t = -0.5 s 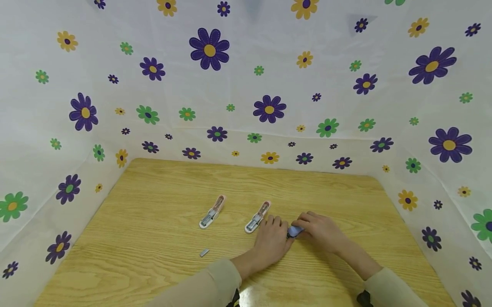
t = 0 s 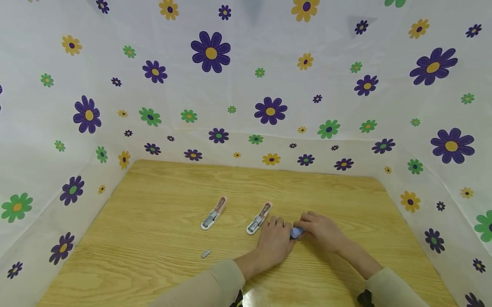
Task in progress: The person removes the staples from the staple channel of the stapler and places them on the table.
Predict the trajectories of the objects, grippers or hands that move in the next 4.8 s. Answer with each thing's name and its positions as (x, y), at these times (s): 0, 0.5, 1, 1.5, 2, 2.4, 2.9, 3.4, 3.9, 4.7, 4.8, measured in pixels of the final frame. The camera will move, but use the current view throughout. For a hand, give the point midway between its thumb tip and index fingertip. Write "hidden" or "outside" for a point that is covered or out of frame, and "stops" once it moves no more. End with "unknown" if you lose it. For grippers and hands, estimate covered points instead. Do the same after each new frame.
small blue stapler: (297, 233) (297, 232) (299, 230) (301, 229) (303, 227) stops
right hand: (297, 229) (299, 227) (303, 225) (304, 222) (307, 220) (310, 220) (311, 219) (315, 216) (307, 226) (297, 232) (296, 232)

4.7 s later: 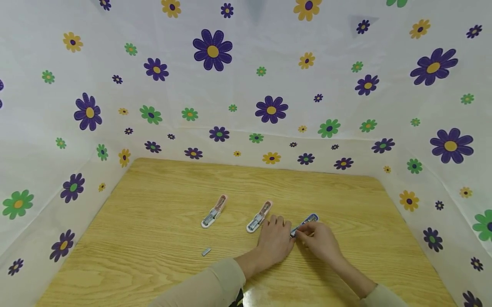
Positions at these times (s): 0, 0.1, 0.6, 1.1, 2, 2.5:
silver strip of staples: hidden hidden hidden (304, 236) (303, 249) (303, 249)
right hand: (297, 230) (296, 231) (296, 230) (307, 231) (305, 245) (312, 231)

